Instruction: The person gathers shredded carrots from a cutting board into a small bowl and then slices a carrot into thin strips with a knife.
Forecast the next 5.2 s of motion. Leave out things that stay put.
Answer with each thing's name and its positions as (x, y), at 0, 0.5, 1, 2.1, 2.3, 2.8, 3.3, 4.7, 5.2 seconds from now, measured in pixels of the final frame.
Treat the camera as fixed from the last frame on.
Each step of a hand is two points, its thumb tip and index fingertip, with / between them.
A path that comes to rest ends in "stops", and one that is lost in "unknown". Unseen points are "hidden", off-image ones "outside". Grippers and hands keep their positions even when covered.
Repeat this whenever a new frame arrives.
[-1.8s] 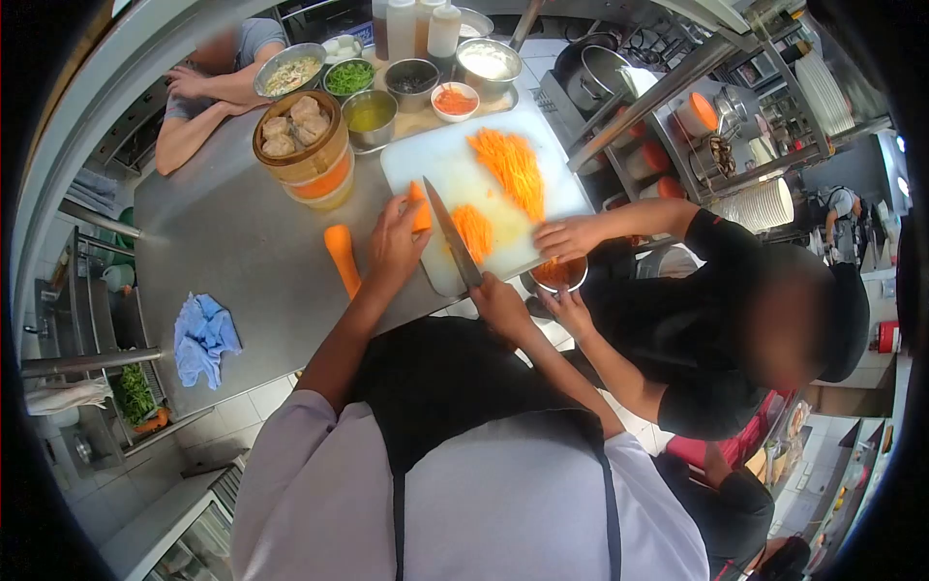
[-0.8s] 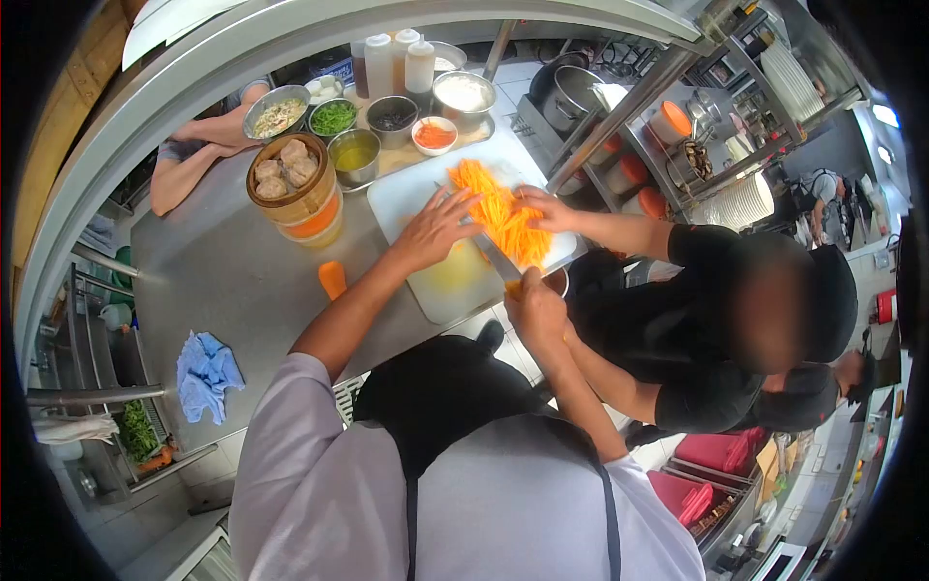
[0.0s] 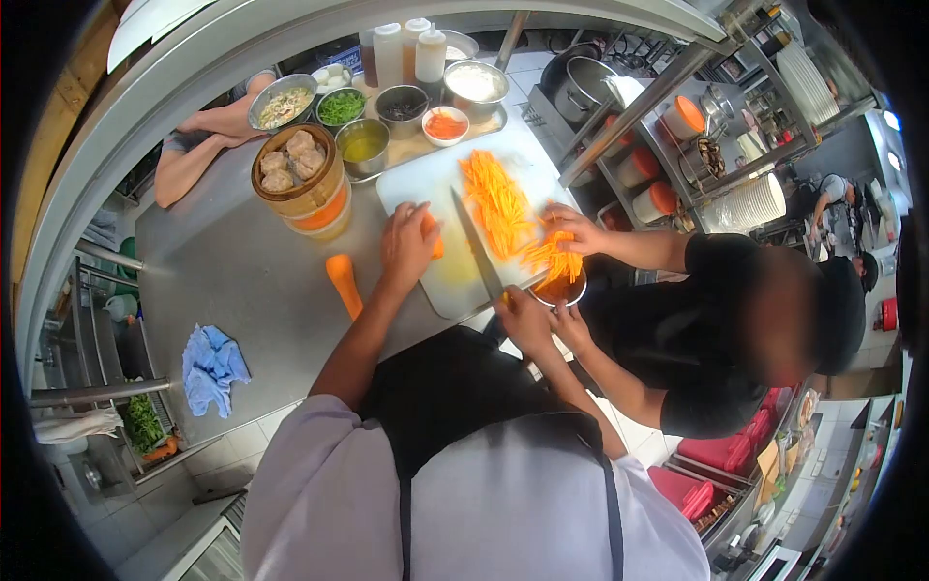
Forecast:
chef's knife with yellow handle: (482, 259) (469, 243) hidden (470, 254) (471, 268) (467, 282) (470, 283) (449, 239) (463, 245)
short carrot chunk: (433, 237) (408, 251) hidden (463, 274) (451, 267) (427, 257) (440, 247) (456, 256) (467, 267)
left hand: (435, 225)/(429, 202) (440, 256)/(430, 222) (341, 467)/(374, 373) (444, 258)/(438, 228) (443, 264)/(439, 235) (442, 261)/(440, 239) (443, 259)/(441, 237) (454, 272)/(452, 255) (455, 271)/(452, 255)
right hand: (497, 303)/(504, 295) (486, 286)/(493, 280) (480, 291)/(490, 290) (487, 308)/(496, 305) (488, 319)/(499, 316) (484, 338)/(496, 333) (490, 338)/(501, 332) (462, 283)/(474, 281) (479, 293)/(490, 290)

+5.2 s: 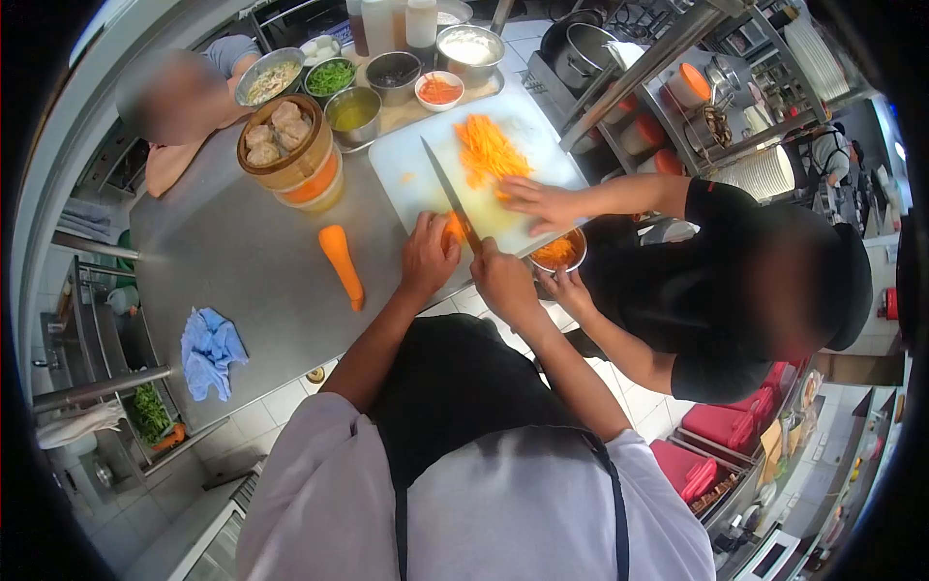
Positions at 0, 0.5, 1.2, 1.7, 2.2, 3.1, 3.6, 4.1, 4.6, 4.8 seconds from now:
chef's knife with yellow handle: (459, 211) (465, 231) (482, 226) (472, 245) (469, 253) (457, 249) (458, 245) (467, 248) stops
short carrot chunk: (453, 228) (454, 230) (442, 227) (432, 233) (437, 231) (428, 226) (439, 234) stops
left hand: (452, 238)/(448, 221) (451, 238)/(450, 218) (448, 234)/(434, 211) (429, 231)/(425, 215) (439, 231)/(427, 215) (441, 233)/(417, 204) (441, 236)/(433, 213) (434, 241)/(428, 218) (449, 251)/(436, 222) (447, 254)/(437, 226)
right hand: (477, 260)/(488, 256) (483, 278)/(494, 276) (497, 279)/(507, 277) (490, 291)/(500, 287) (485, 300)/(497, 297) (473, 291)/(483, 288) (476, 292)/(488, 288) (485, 296)/(496, 294) (481, 300)/(492, 294) (486, 307)/(495, 301)

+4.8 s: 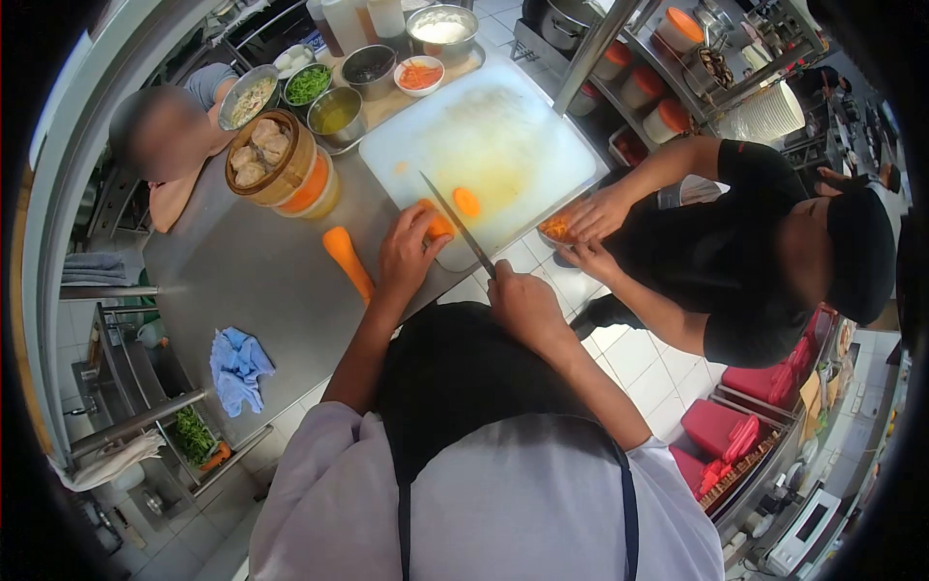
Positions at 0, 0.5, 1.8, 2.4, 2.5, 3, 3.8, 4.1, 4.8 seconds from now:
chef's knife with yellow handle: (467, 237) (463, 238) (453, 207) (459, 230) (459, 230) (444, 210) (475, 196) (513, 193) (548, 210)
short carrot chunk: (437, 222) (438, 222) (437, 221) (439, 219) (439, 220) (438, 220) (427, 200) (429, 202) (426, 210)
left hand: (448, 238)/(433, 211) (453, 237)/(440, 212) (448, 238)/(435, 215) (452, 238)/(440, 218) (452, 237)/(441, 218) (449, 239)/(439, 219) (450, 228)/(451, 192) (467, 227)/(456, 195) (472, 218)/(468, 208)
right hand: (494, 287)/(504, 279) (499, 294)/(503, 286) (478, 254)/(484, 252) (490, 279)/(495, 272) (488, 279)/(493, 273) (473, 266)/(477, 256) (499, 246)/(508, 241) (537, 245)/(546, 242) (576, 256)/(582, 254)

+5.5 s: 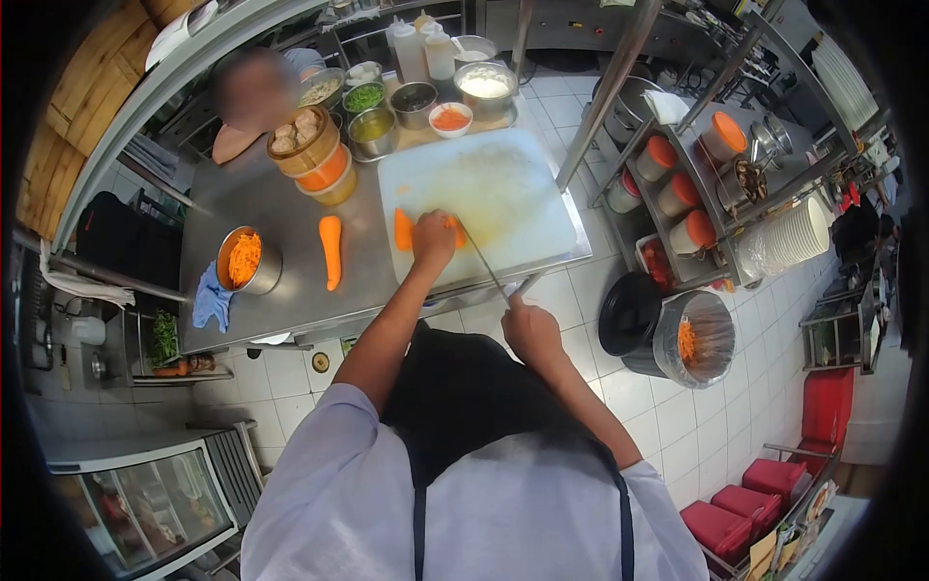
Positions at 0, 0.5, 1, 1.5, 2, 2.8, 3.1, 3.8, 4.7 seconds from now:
chef's knife with yellow handle: (486, 266) (482, 256) (469, 240) (453, 218) (456, 223) (447, 215) (448, 217) (444, 219) (472, 222)
stack of thin carrot slices: (456, 232) (466, 245) (467, 249) (466, 246) (466, 245) (462, 229) (462, 230) (460, 229) (480, 225)
left hand: (446, 228)/(445, 218) (458, 240)/(461, 236) (458, 239)/(459, 238) (452, 240)/(456, 239) (449, 241)/(453, 242) (446, 247)/(452, 242) (444, 246)/(450, 242) (443, 246)/(446, 244) (404, 235)/(397, 218)
right hand: (510, 313)/(518, 311) (504, 302)/(510, 299) (490, 287)/(496, 285) (477, 263)/(482, 261) (478, 261)/(483, 259) (466, 257)/(472, 253) (467, 262)/(474, 258) (461, 258)/(470, 258) (492, 253)/(498, 256)

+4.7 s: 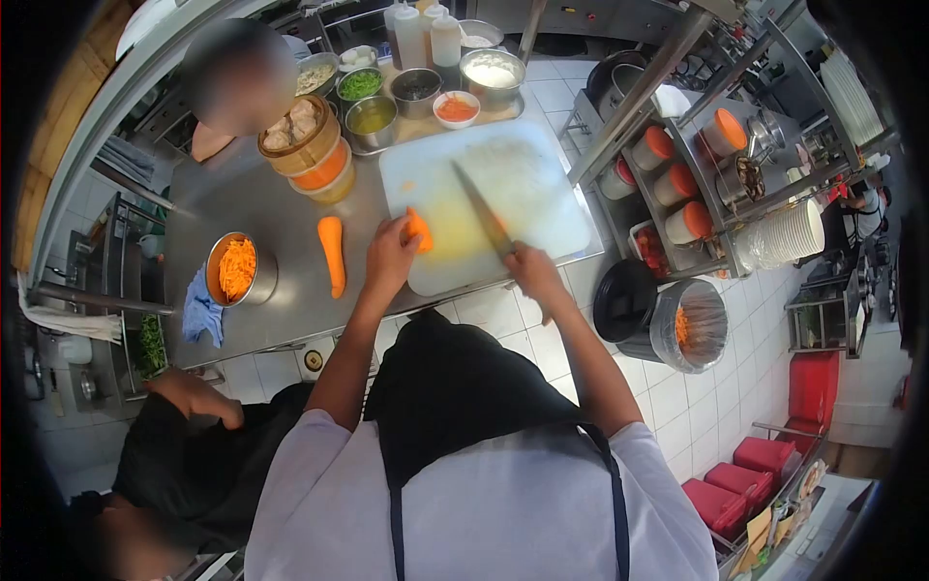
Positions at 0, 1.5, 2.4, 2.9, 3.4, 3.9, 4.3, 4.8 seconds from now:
chef's knife with yellow handle: (489, 222) (594, 272) (582, 293) (567, 307) (573, 289) (519, 278) (523, 282) (496, 274)
short carrot chunk: (418, 231) (455, 239) (455, 239) (455, 239) (457, 237) (588, 293) (588, 293) (460, 234)
left hand: (417, 237)/(408, 219) (484, 197)/(514, 174) (398, 196)/(397, 183) (442, 186)/(439, 182) (455, 230)/(449, 212) (590, 439)/(610, 409) (534, 418)/(576, 390) (459, 249)/(452, 219)
right hand: (511, 255)/(516, 257) (608, 330)/(615, 318) (577, 339)/(579, 340) (562, 360)/(564, 358) (566, 348)/(575, 343) (528, 328)/(537, 324) (533, 337)/(543, 335) (515, 318)/(521, 317)

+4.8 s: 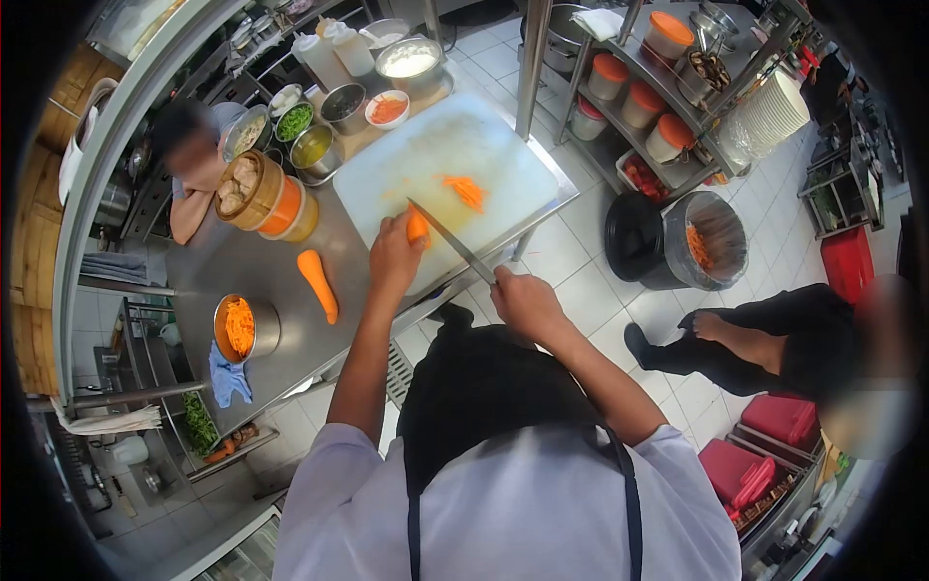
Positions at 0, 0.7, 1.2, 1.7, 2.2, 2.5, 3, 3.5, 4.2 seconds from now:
chef's knife with yellow handle: (463, 251) (473, 241) (462, 240) (467, 247) (464, 242) (450, 225) (446, 220) (449, 227) (428, 205)
short carrot chunk: (417, 225) (425, 226) (439, 226) (437, 222) stops
left hand: (423, 240)/(408, 213) (426, 232)/(418, 213) (437, 230)/(430, 209) stops
right hand: (495, 289)/(503, 286) (504, 282)/(509, 277) (498, 294)/(500, 281) (503, 298)/(504, 290) (498, 292)/(500, 287) (483, 275)/(484, 270) (482, 274)/(483, 266) (485, 279)/(487, 269) (460, 253)/(462, 247)

